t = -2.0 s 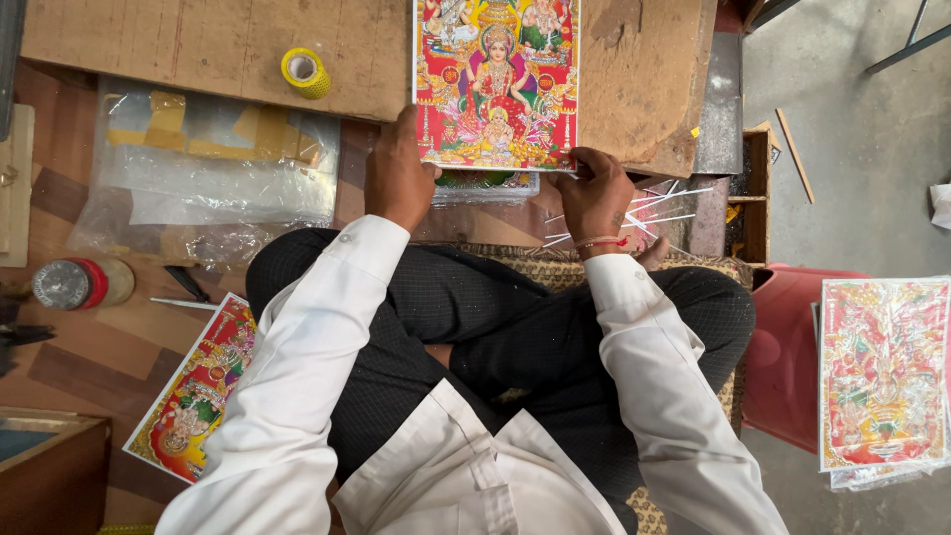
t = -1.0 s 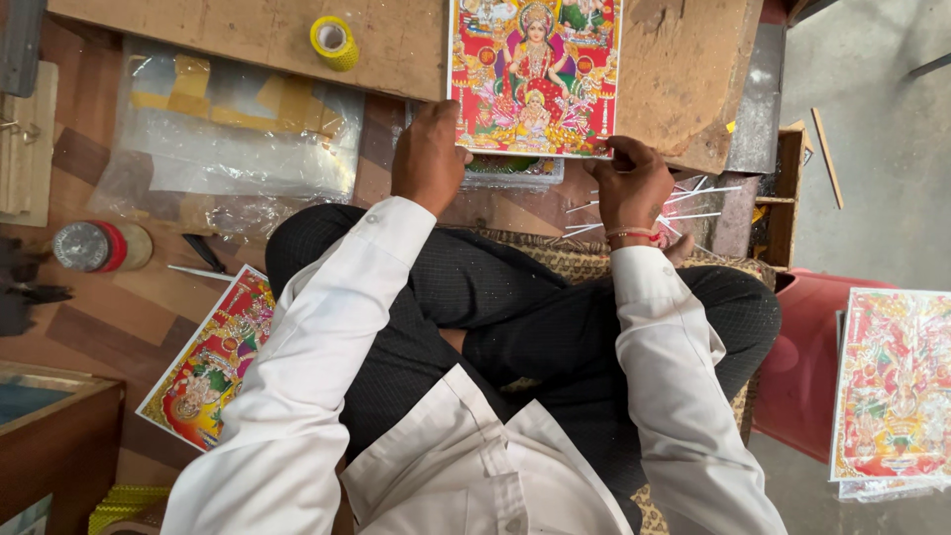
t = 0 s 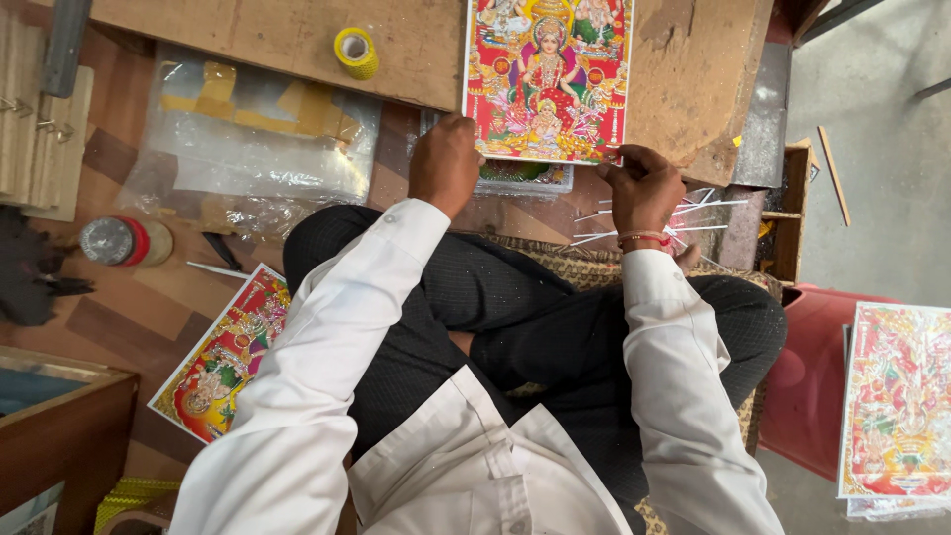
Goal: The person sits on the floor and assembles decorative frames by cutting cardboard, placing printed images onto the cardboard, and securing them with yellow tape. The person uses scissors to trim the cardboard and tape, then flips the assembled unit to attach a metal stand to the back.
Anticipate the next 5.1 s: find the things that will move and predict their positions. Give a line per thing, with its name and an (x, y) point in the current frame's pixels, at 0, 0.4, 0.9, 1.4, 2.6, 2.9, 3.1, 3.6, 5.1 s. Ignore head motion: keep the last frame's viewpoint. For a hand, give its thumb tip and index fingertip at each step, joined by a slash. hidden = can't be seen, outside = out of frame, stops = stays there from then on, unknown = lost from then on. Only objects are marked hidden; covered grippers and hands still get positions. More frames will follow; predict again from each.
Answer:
roll of yellow patterned tape: (355, 51) (355, 51) (355, 51) (357, 51) (523, 232) (476, 195) (420, 174) (432, 174) (438, 169)
left hand: (476, 154)/(473, 143) (483, 146)/(469, 102) (458, 116)/(464, 106) (378, 83)/(356, 50) (535, 259)/(521, 238) (498, 208)/(478, 199) (453, 188)/(419, 185) (459, 169)/(448, 157) (464, 165)/(455, 155)
right hand: (602, 168)/(620, 152) (602, 164)/(630, 146) (605, 167)/(629, 149) (611, 181)/(633, 163) (546, 239)/(545, 236) (579, 190)/(579, 193) (608, 188)/(605, 193) (616, 184)/(612, 188) (622, 177)/(618, 185)

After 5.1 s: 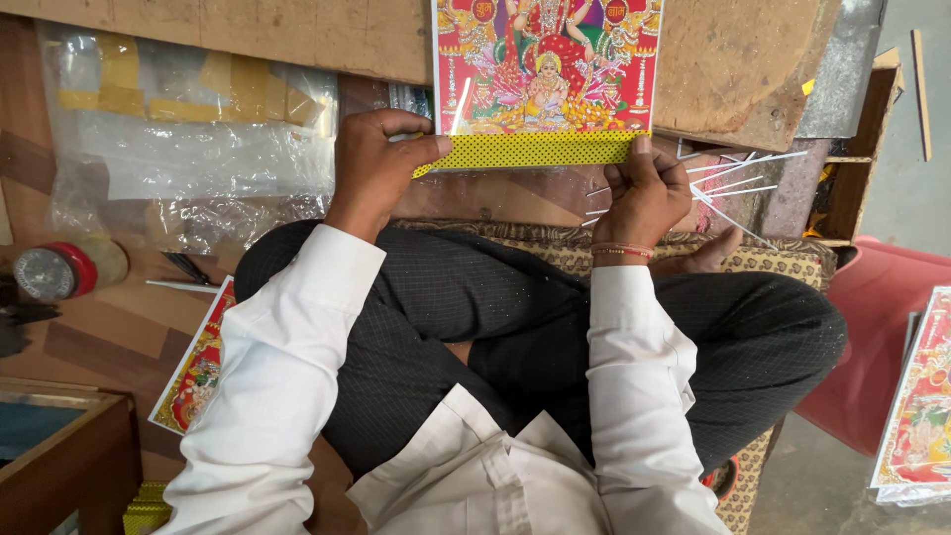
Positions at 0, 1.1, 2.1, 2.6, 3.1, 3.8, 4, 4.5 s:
cardboard frame with colorful deity print: (548, 27) (548, 27) (562, 17) (562, 19) (572, 25) (569, 40) (573, 25) (573, 28)
roll of yellow patterned tape: (412, 155) (418, 155) (453, 157) (456, 138) (452, 147) (458, 150) stops
orange-handled scissors: (719, 476) (719, 476) (719, 476) (719, 476) (719, 476) (719, 476) (715, 473) (759, 499)
left hand: (445, 144)/(434, 129) (448, 136)/(441, 135) (488, 133)/(483, 127) (478, 136)/(467, 88) (470, 129)/(482, 92) (470, 138)/(490, 92) (471, 134)/(491, 90) (476, 133)/(496, 91)
right hand: (649, 140)/(643, 150) (626, 143)/(666, 126) (554, 126)/(655, 92) (529, 131)/(662, 93) (524, 132)/(655, 91) (672, 481)/(695, 456) (681, 470)/(715, 462) (779, 482)/(741, 453)

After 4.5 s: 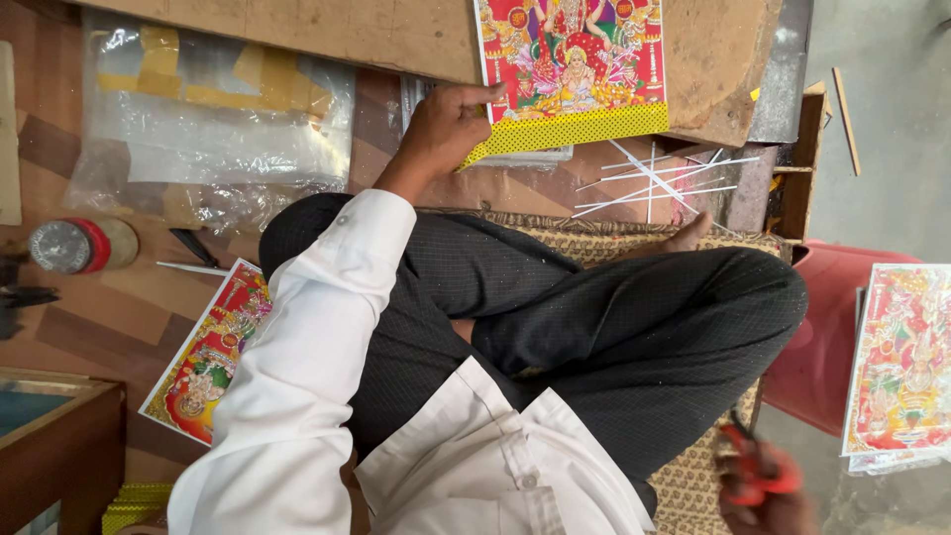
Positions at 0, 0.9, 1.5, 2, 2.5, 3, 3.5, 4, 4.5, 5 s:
cardboard frame with colorful deity print: (571, 33) (567, 27) (567, 27) (570, 29) (570, 29) (570, 7) (555, 37) stops
roll of yellow patterned tape: (470, 143) hidden hidden hidden outside stops
orange-handled scissors: (747, 453) (504, 227) (501, 233) (633, 338) (693, 450) (702, 456) stops
left hand: (483, 127)/(500, 91) (483, 121)/(503, 86) (481, 125)/(500, 87) (466, 93)/(472, 24) (439, 38)/(420, 14) (483, 69)/(468, 20) (472, 78)/(461, 52) (522, 142)/(502, 92) (532, 146)/(514, 82) (458, 136)/(502, 85)
right hand: (762, 448)/(725, 428) (502, 252)/(492, 229) (495, 254)/(491, 230) (631, 399)/(653, 345) (679, 478)/(698, 451) (677, 64)/(696, 48) (647, 116)/(658, 90) (587, 153)/(613, 105) (571, 154)/(606, 109) (619, 155)/(607, 104)

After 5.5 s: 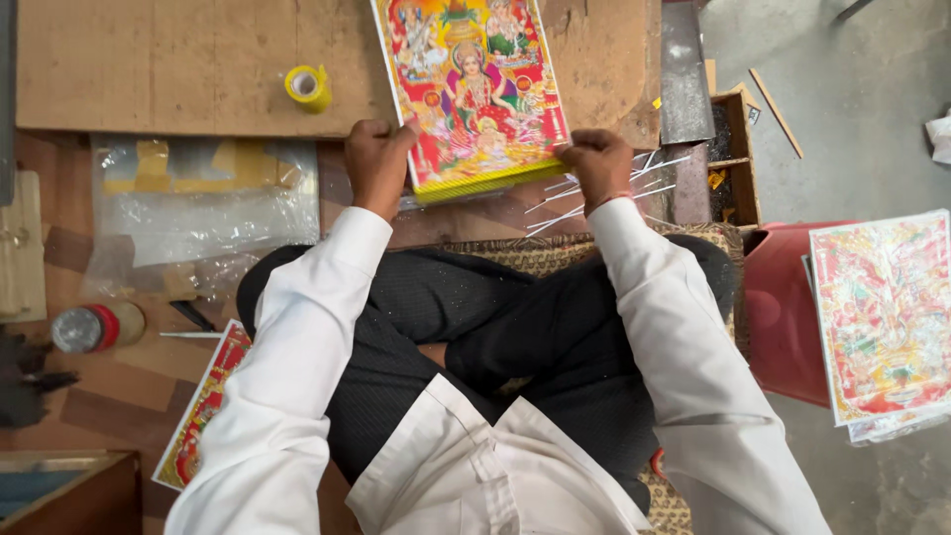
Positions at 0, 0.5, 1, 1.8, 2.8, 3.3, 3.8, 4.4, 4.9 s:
cardboard frame with colorful deity print: (471, 86) (526, 61) (516, 87) (586, 182) (590, 163) (514, 65) (422, 12) (580, 166) (559, 165)
left hand: (421, 118)/(405, 121) (494, 126)/(496, 100) (490, 152)/(492, 105) (505, 210)/(534, 190) (480, 196)/(494, 189) (513, 176)/(470, 108) (467, 166)/(417, 113) (449, 177)/(450, 127) (441, 163)/(451, 161)
right hand: (554, 137)/(563, 123) (562, 162)/(639, 94) (647, 169)/(695, 37) outside (835, 75)/(780, 12) (744, 75)/(695, 31) (588, 211)/(546, 190) (706, 206)/(687, 171) (695, 191)/(680, 160)

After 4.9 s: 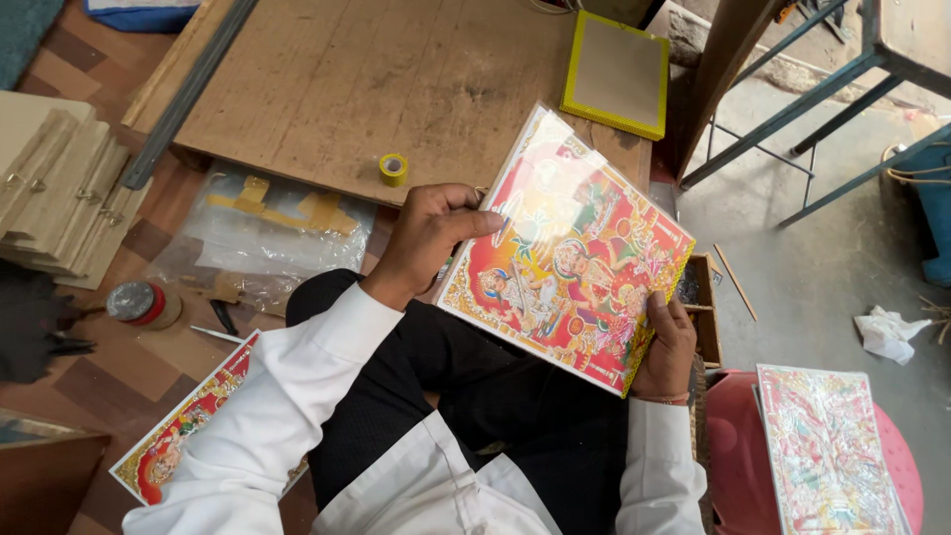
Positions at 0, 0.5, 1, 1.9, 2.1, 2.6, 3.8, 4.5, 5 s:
cardboard frame with colorful deity print: (566, 250) (554, 213) (572, 222) (567, 257) (559, 262) (532, 276) (483, 299) (490, 239) (522, 121)
left hand: (493, 220)/(498, 223) (540, 214)/(527, 217) (565, 185)/(556, 207) (519, 205)/(526, 182) (520, 202)/(526, 181) (500, 230)/(500, 215) (497, 262)/(501, 248) (478, 196)/(481, 186) (501, 77)/(519, 45)
right hand: (661, 296)/(652, 275) (508, 305)/(560, 241) (583, 264)/(607, 236) (666, 281)/(665, 246) (671, 284)/(657, 250) (638, 284)/(628, 262) (570, 307)/(558, 286) (659, 493)/(669, 499) (641, 485)/(669, 492)

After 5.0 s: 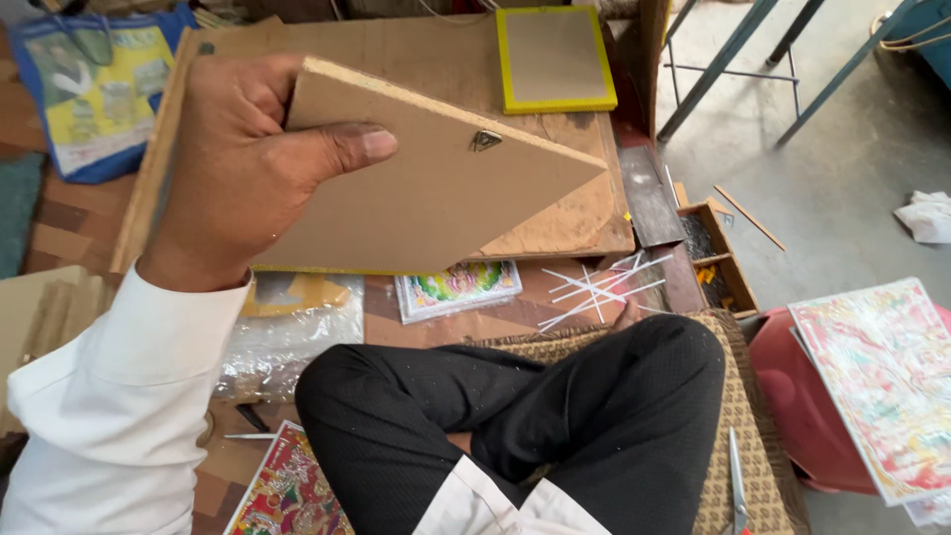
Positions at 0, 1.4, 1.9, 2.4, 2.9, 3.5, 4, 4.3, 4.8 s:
cardboard frame with colorful deity print: (413, 178) (397, 321) (392, 324) (404, 331) (396, 332) (409, 345) (428, 358) (431, 359) (438, 365)
orange-handled scissors: (740, 502) (618, 393) (613, 397) (592, 382) (594, 390) (585, 378) (583, 391) (577, 386) (576, 380)
left hand: (373, 147)/(382, 108) (340, 282)/(345, 247) (348, 291)/(358, 252) (359, 301)/(369, 266) (350, 305)/(363, 270) (370, 318)/(385, 286) (396, 333)/(413, 301) (400, 335)/(419, 302) (410, 342)/(429, 311)
right hand: (713, 460)/(746, 459) (625, 489)/(604, 362) (611, 449)/(605, 376) (595, 467)/(579, 356) (599, 452)/(585, 367) (587, 470)/(572, 354) (576, 436)/(563, 364) (571, 440)/(564, 361) (581, 487)/(560, 358)

